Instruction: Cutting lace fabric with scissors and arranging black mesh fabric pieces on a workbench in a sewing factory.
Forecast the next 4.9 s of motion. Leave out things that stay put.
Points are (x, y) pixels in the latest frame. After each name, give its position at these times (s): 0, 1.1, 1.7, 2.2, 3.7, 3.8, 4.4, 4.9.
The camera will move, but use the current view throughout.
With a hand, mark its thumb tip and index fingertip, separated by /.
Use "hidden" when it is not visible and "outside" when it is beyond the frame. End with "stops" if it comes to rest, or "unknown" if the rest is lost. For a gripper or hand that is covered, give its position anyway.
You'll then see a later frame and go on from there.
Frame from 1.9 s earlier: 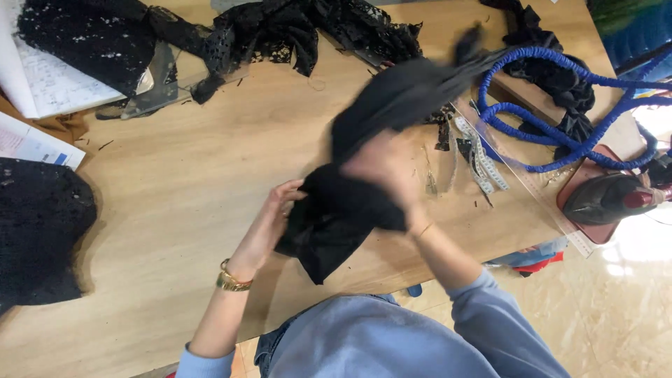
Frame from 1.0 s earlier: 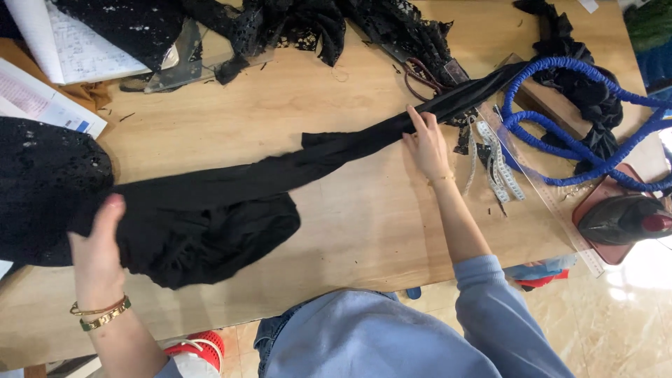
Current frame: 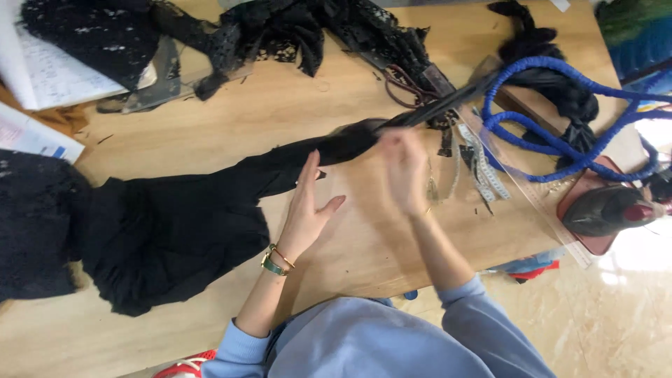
black mesh fabric piece: (215, 210) (235, 207) (228, 221) (286, 188) (246, 204) (243, 216) (246, 221) (331, 154)
left hand: (343, 201)/(320, 153) (189, 248)/(142, 225) (309, 158)/(297, 138) (240, 149)/(235, 137) (11, 143)/(27, 149) (16, 180)/(27, 183) (222, 258)/(197, 261) (260, 108)/(250, 100)
right hand: (385, 144)/(382, 149) (371, 194)/(346, 175) (335, 212)/(337, 178) (428, 179)/(446, 160) (488, 135)/(471, 119) (480, 149)/(459, 131) (369, 224)/(367, 215) (442, 123)/(437, 118)

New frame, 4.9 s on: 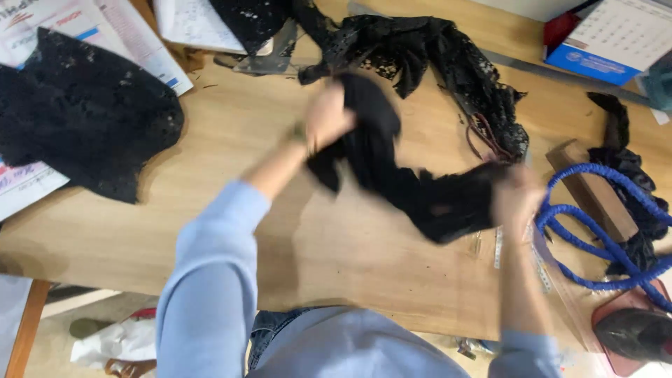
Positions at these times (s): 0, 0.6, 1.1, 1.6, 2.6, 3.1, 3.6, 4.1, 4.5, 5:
black mesh fabric piece: (394, 178) (374, 122) (349, 164) (347, 165) (379, 173) (377, 172) stops
left hand: (351, 113)/(345, 104) (94, 4)/outside (276, 187)/(267, 174) (415, 314)/(415, 293) (471, 248)/(472, 244) (460, 233)/(459, 230) (450, 221)/(452, 221) (448, 225)/(443, 227) (422, 221)/(417, 227) (350, 213)/(344, 217)
right hand: (509, 190)/(507, 184) (526, 280)/(512, 258) (406, 298)/(403, 290) (410, 308)/(420, 296) (489, 273)/(483, 271) (490, 268)/(484, 267) (498, 268)/(491, 269) (495, 266)/(490, 269) (450, 280)/(456, 272) (454, 287)/(460, 287)

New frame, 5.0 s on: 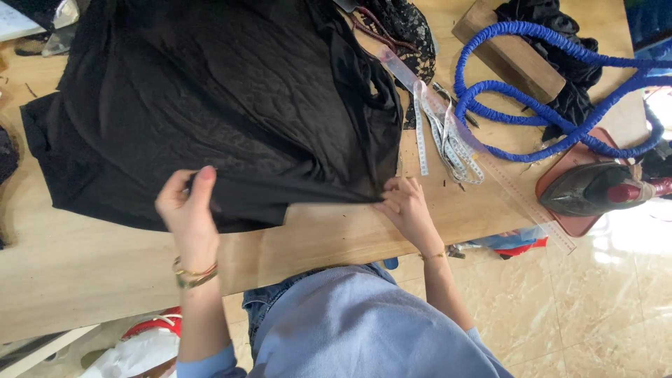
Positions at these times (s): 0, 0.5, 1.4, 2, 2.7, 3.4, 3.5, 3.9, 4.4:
black mesh fabric piece: (226, 116) (213, 169) (202, 138) (270, 192) outside (219, 131) (229, 139) (213, 154) (211, 121)
left hand: (212, 171)/(207, 178) (40, 290)/(53, 308) (134, 192)/(136, 195) (197, 267)/(190, 268) outside (107, 291)/(102, 315) (113, 309)/(106, 329) (50, 299)/(59, 311) (266, 208)/(216, 163)
right hand: (373, 206)/(380, 204) (360, 272)/(364, 268) (316, 133)/(333, 102) (360, 244)/(365, 243) (508, 57)/(487, 13) (416, 211)/(406, 195) (424, 221)/(411, 207) (448, 215)/(435, 207) (270, 174)/(266, 159)

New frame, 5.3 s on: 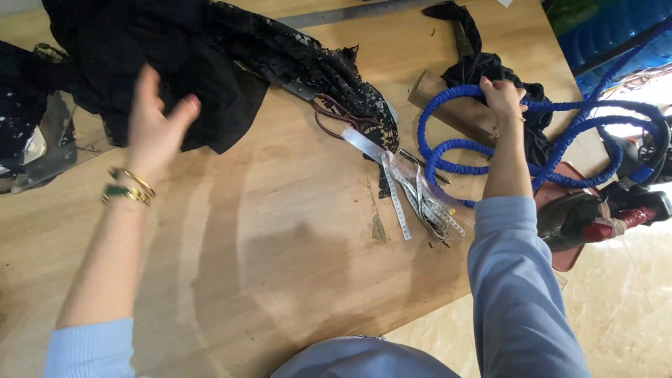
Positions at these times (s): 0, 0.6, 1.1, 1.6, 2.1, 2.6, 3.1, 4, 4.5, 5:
black mesh fabric piece: (168, 68) (177, 96) (177, 96) (177, 96) (177, 96) (177, 96) (177, 96) (177, 96) (184, 52) (177, 81)
black mesh fabric piece with thin tail: (504, 89) (374, 174) (329, 194) (188, 281) (143, 299) (128, 286) (133, 287) (107, 306) (112, 292) (107, 297)
clear plastic ruler: (420, 184) (420, 184) (420, 184) (420, 184) (420, 184) (447, 228) (454, 192) (451, 164) stops
white measuring tape: (422, 200) (422, 200) (422, 200) (422, 200) (422, 200) (435, 216) (443, 183) (427, 147) stops
red-handled scissors: (336, 116) (336, 116) (336, 116) (336, 116) (336, 116) (336, 116) (343, 114) (347, 78) stops
long black lace remnant: (299, 58) (299, 58) (299, 58) (299, 58) (299, 58) (299, 58) (299, 58) (299, 58) (245, 33) (246, 131)
left hand: (194, 101)/(150, 69) (285, 179)/(315, 184) (174, 316)/(175, 327) outside (260, 302)/(239, 277) (85, 365)/(77, 364) (100, 352)/(91, 354) (107, 348)/(106, 355) (124, 342)/(108, 345) (123, 341)/(114, 342)
right hand: (484, 77)/(483, 87) (329, 333)/(279, 314) (356, 214)/(353, 167) (374, 146)/(372, 139) (248, 214)/(246, 211) (378, 194)/(390, 170) (398, 149)/(400, 130) (221, 162)/(205, 139) (258, 69)/(283, 72) (263, 139)/(259, 122)

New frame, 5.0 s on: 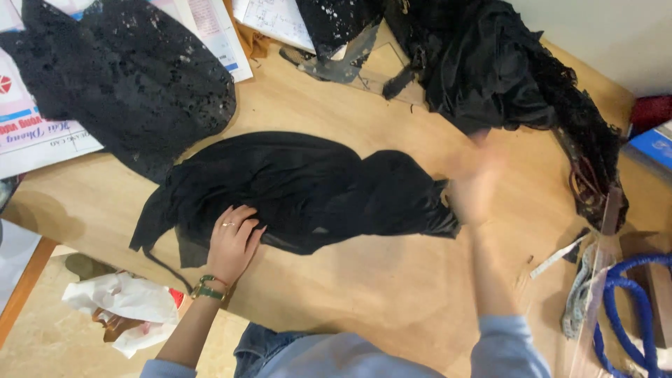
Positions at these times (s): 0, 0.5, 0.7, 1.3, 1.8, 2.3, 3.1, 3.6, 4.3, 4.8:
black mesh fabric piece with thin tail: (299, 197) (367, 214) (387, 229) (383, 227) (405, 250) (402, 265) (455, 351) (426, 296) (393, 233) (374, 240)
left hand: (265, 230)/(258, 225) (369, 312)/(372, 298) (335, 283)/(337, 272) (326, 229)/(321, 228) (255, 144)/(265, 146) (270, 192)/(261, 176) (295, 302)/(319, 295) unknown
right hand: (464, 175)/(476, 161) (488, 214)/(510, 201) (452, 259)/(479, 246) (379, 311)/(392, 311) outside/(515, 359) outside outside unknown

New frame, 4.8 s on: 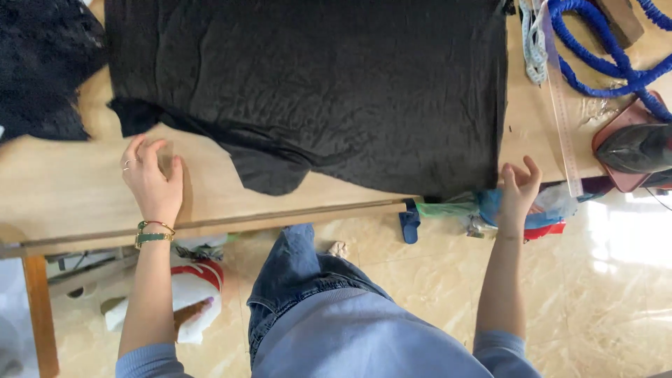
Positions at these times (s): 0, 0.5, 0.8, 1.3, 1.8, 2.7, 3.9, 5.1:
black mesh fabric piece with thin tail: (315, 89) (319, 113) (320, 109) (329, 131) (326, 89) (330, 17) (323, 29) outside
left hand: (175, 157)/(163, 143) (257, 196)/(252, 182) (255, 189)/(251, 191) (262, 245)/(260, 243) (241, 138)/(241, 142) (192, 88)/(170, 75) (91, 104)/(92, 108) outside/(118, 28)
right hand: (507, 164)/(524, 158) (482, 195)/(477, 188) (477, 193)/(472, 187) (502, 240)/(496, 235) (592, 163)/(582, 149) (516, 91)/(526, 88) (528, 106)/(522, 115) (574, 14)/(581, 1)

